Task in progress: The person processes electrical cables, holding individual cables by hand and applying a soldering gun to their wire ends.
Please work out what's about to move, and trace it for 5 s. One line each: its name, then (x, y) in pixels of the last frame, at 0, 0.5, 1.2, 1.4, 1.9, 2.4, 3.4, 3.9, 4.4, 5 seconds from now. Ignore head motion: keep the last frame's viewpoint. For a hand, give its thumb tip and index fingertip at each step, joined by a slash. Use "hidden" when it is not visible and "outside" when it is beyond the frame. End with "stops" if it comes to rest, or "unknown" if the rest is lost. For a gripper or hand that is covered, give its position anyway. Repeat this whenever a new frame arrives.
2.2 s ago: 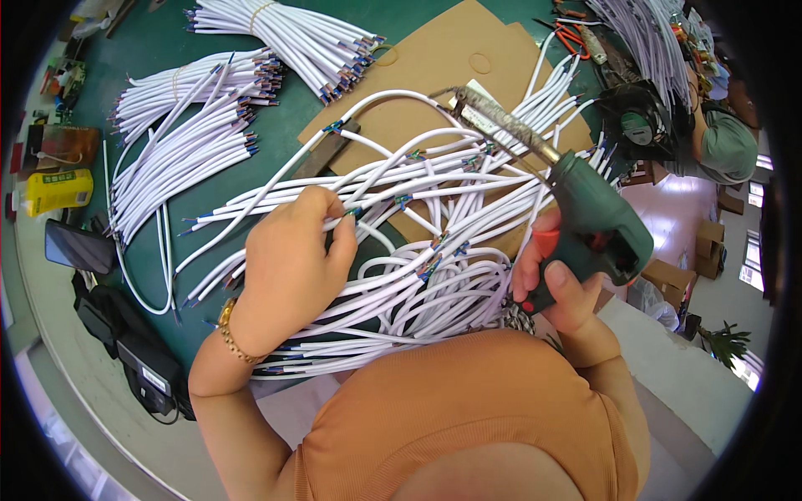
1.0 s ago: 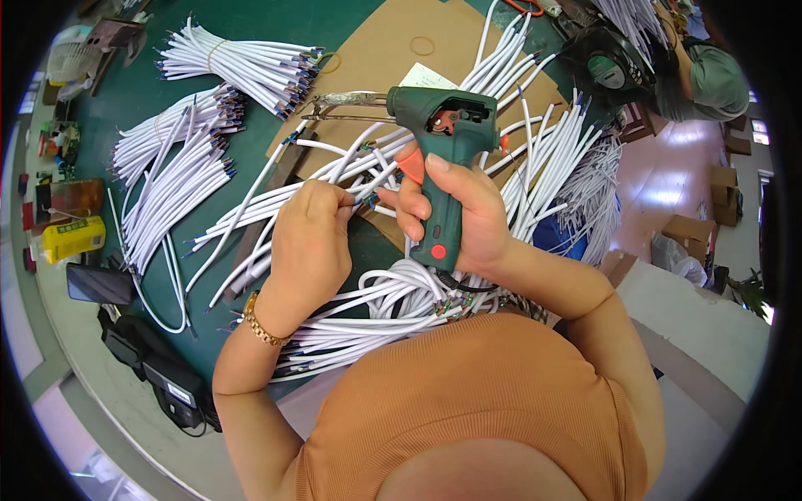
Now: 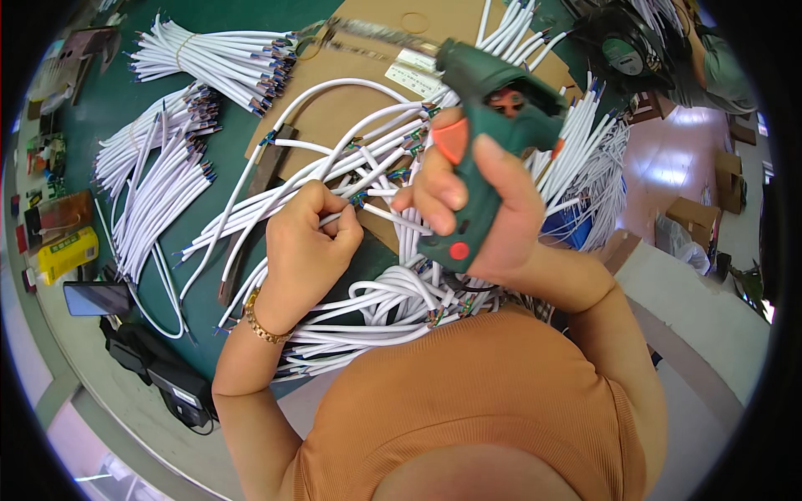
green soldering gun: (496, 100) (517, 104) (569, 136) (582, 125) (562, 184) (545, 151) (478, 115) (516, 107) (587, 241) (560, 262)
white cable with colored wire ends: (358, 199) (363, 197) (359, 191) (362, 191) (369, 186) (381, 183) (378, 178) (386, 178) stops
left hand: (346, 212)/(336, 214) (351, 206)/(350, 206) (347, 203)/(337, 205) (349, 204)/(343, 205) (352, 200)/(346, 196) (366, 205)/(369, 204) (364, 183)/(359, 176) (369, 186)/(373, 176) stops
right hand: (484, 136)/(425, 116) (501, 172)/(460, 139) (536, 195)/(502, 151) (554, 197)/(506, 133) (520, 274)/(491, 198) (525, 239)/(481, 170) (475, 188)/(427, 156) (515, 179)/(458, 143) (549, 311)/(525, 194) (526, 326)/(515, 277)

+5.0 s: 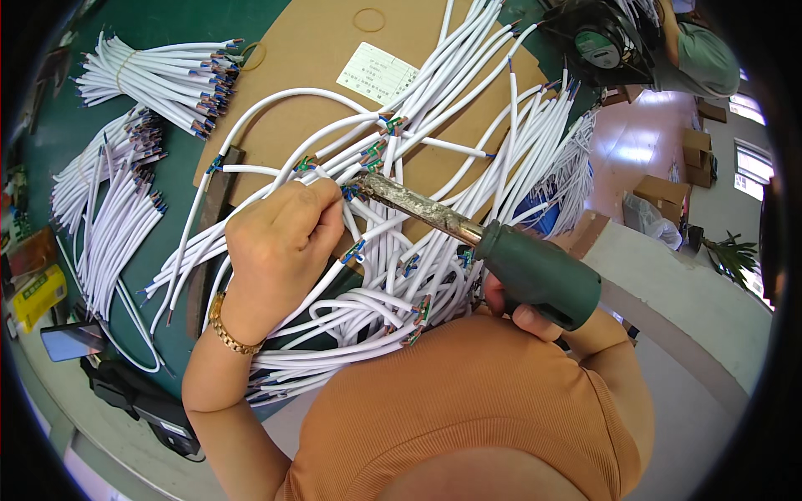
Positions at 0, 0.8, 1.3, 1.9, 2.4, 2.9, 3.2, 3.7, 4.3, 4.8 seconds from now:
green soldering gun: (536, 273) (558, 270) (591, 212) (535, 147) (539, 124) (453, 61) (447, 51) (533, 68) (555, 223) (531, 251)
white cable with colored wire ends: (350, 190) (350, 189) (347, 197) (438, 333) hidden hidden hidden hidden hidden hidden
white cable with colored wire ends: hidden (393, 124) (393, 124) (393, 124) (386, 127) (344, 135) (344, 140) (357, 132) stops
left hand: (330, 202)/(332, 197) (333, 203)/(333, 196) (325, 214)/(324, 206) (393, 364)/(427, 316) (364, 127)/(360, 122) (325, 144)/(313, 150) (330, 144)/(318, 150) (339, 141)/(329, 149) (343, 149)/(337, 144) (346, 151)/(336, 150)
right hand: (504, 341)/(489, 290) (521, 316)/(498, 286) (583, 259)/(524, 201) (524, 176)/(478, 149) (510, 159)/(474, 116) (449, 113)/(388, 105) (457, 99)/(379, 89) (532, 114)/(456, 74) (512, 275)/(507, 267) (495, 295)/(482, 264)

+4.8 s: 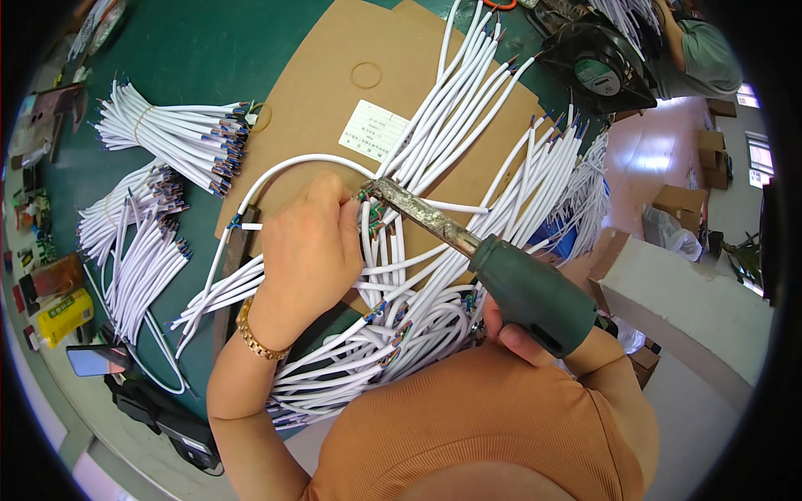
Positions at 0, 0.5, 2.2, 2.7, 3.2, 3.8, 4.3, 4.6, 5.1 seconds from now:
green soldering gun: (531, 293) (526, 298) (509, 150) (494, 151) (492, 144) (594, 215) (546, 294) (543, 295) (534, 298)
white cable with colored wire ends: (365, 194) (366, 193) (405, 292) hidden hidden hidden hidden hidden hidden
left hand: (353, 206)/(343, 206) (354, 207)/(344, 207) (393, 288)/(403, 275) (348, 249)/(346, 239) (354, 243)/(340, 245) (351, 234)/(340, 238) (350, 235)/(339, 239) (353, 239)/(343, 243) (353, 238)/(343, 244)
right hand: (496, 335)/(483, 308) (488, 333)/(481, 310) (491, 198)/(441, 161) (479, 209)/(427, 175) (472, 202)/(433, 172) (585, 304)/(522, 233) (513, 340)/(509, 333) (511, 346)/(514, 344) (507, 344)/(515, 342)

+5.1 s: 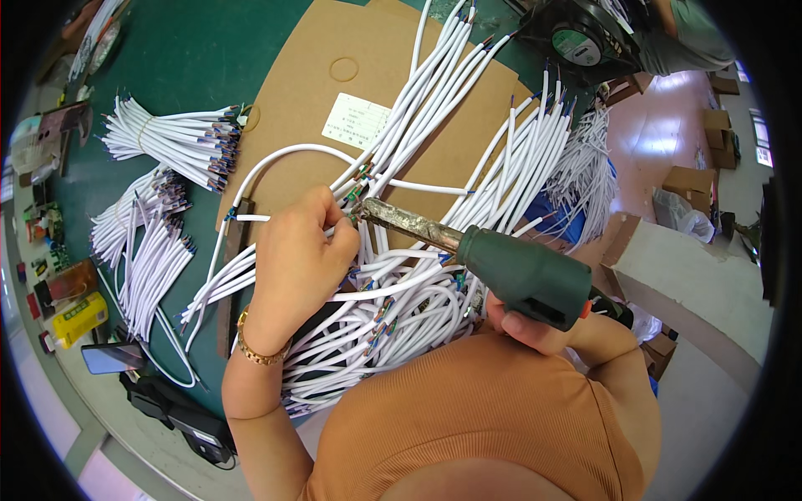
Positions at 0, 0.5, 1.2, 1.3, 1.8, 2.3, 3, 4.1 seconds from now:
green soldering gun: (525, 276) (526, 280) (604, 154) (591, 85) (452, 98) (452, 104) (313, 120) (294, 136)
white cable with colored wire ends: (353, 215) (354, 215) (361, 216) (379, 227) (393, 283) hidden hidden hidden
left hand: (340, 223)/(332, 230) (343, 225)/(333, 229) (342, 231)/(344, 228) (353, 254)/(370, 234) (365, 286)/(393, 259) (290, 221)/(285, 218) (291, 238)/(283, 243) (297, 225)/(295, 214)
right hand: (497, 323)/(509, 323) (497, 326)/(499, 312) (574, 241)/(502, 157) (583, 147)/(496, 106) (448, 123)/(403, 122) (431, 157)/(395, 133) (312, 166)/(287, 177) (286, 212)/(293, 198)

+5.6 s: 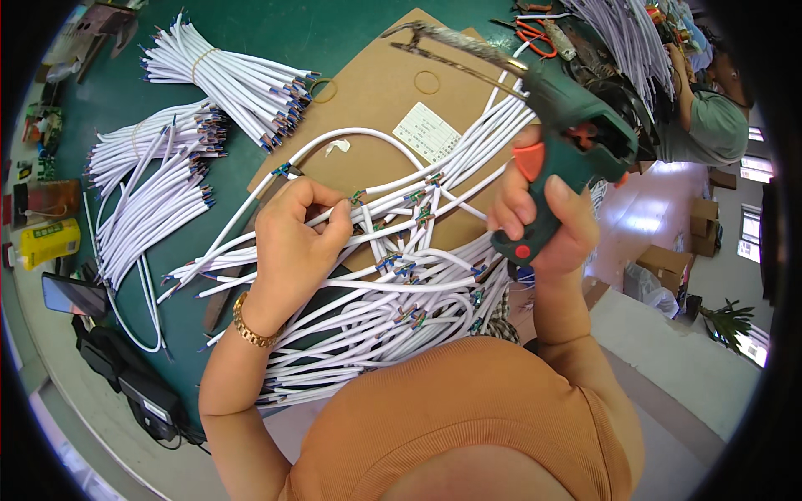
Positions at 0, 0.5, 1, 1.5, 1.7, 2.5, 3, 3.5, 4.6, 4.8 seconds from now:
green soldering gun: (574, 125) (543, 270) (522, 282) (514, 282) (513, 286) (509, 289) (542, 274) (579, 216) (614, 244) (579, 245)
white cable with colored wire ends: (435, 179) (435, 179) (435, 179) (435, 179) (435, 179) (435, 179) (435, 179) (435, 179) (417, 176) (417, 176)
left hand: (343, 207)/(333, 207) (344, 206)/(330, 208) (344, 207)/(329, 207) (341, 208)/(329, 207) (343, 208)/(330, 208) (341, 210)/(331, 210) (346, 210)/(336, 210) (339, 223)/(332, 220) (405, 192)/(400, 181) (398, 183)/(403, 170)
right hand: (561, 183)/(519, 135) (496, 326)/(483, 276) (486, 323)/(489, 319) (481, 322)/(487, 326) (477, 327)/(475, 321) (479, 323)/(467, 312) (492, 314)/(485, 288) (547, 287)/(514, 227) (559, 274)/(566, 222) (531, 278)/(536, 237)

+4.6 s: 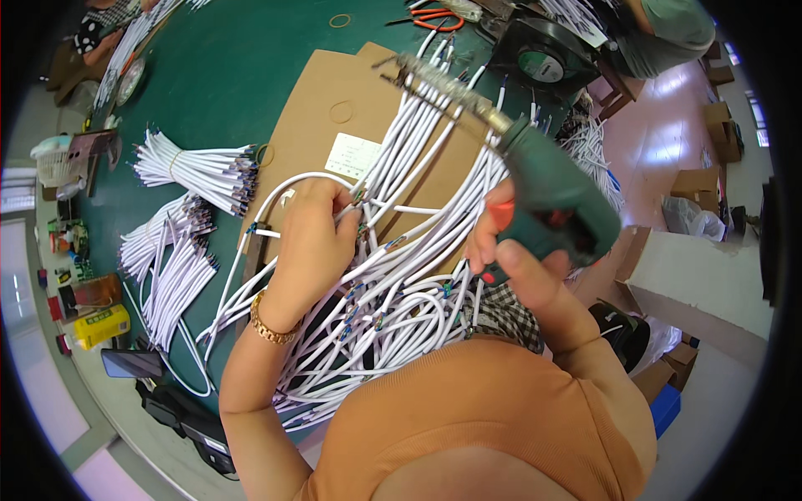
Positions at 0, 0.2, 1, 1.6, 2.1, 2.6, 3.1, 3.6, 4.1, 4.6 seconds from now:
green soldering gun: (558, 190) (534, 205) (527, 248) (529, 258) (521, 259) (517, 267) (518, 270) (540, 255) (527, 130) (429, 161)
white cable with colored wire ends: (358, 197) (357, 197) (348, 202) (349, 203) (350, 204) (353, 202) (356, 200) (357, 200) (363, 227) (380, 268)
left hand: (354, 213)/(345, 206) (343, 208)/(343, 196) (343, 213)/(335, 213) (343, 213)/(337, 217) (341, 212)/(335, 215) (342, 210)/(337, 216) (347, 206)/(341, 214) (346, 208)/(340, 214) (350, 248)/(348, 230) (346, 306)/(365, 302)
right hand: (498, 245)/(489, 189) (489, 257)/(480, 214) (491, 293)/(472, 271) (486, 299)/(486, 297) (477, 294)/(482, 295) (475, 297)/(482, 301) (479, 281)/(485, 284) (489, 293)/(481, 259) (511, 190)/(473, 153) (414, 215)/(390, 193)

